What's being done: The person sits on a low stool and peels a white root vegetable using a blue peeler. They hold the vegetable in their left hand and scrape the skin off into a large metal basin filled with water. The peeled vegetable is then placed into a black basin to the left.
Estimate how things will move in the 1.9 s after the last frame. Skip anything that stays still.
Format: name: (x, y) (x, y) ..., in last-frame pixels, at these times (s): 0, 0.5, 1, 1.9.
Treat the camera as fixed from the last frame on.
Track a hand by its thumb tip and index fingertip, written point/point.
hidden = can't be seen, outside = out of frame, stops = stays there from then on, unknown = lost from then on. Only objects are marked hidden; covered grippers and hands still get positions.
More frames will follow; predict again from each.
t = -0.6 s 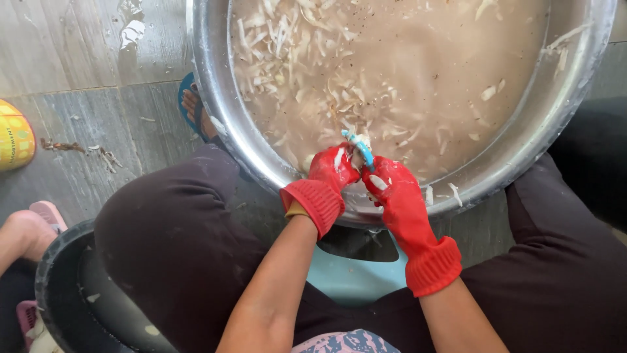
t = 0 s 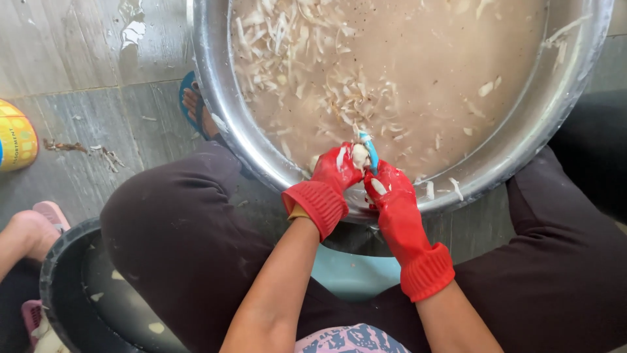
blue peeler: (371, 153) (375, 145) (366, 146) (401, 152)
white root vegetable: (359, 156) (347, 148) (350, 151) (339, 150)
left hand: (367, 166)/(356, 165) (361, 167)/(350, 157) (365, 167)/(358, 157) (376, 162)/(373, 152)
right hand: (376, 188)/(376, 166) (351, 161)/(354, 169) (363, 168)/(361, 169) (389, 146)/(385, 150)

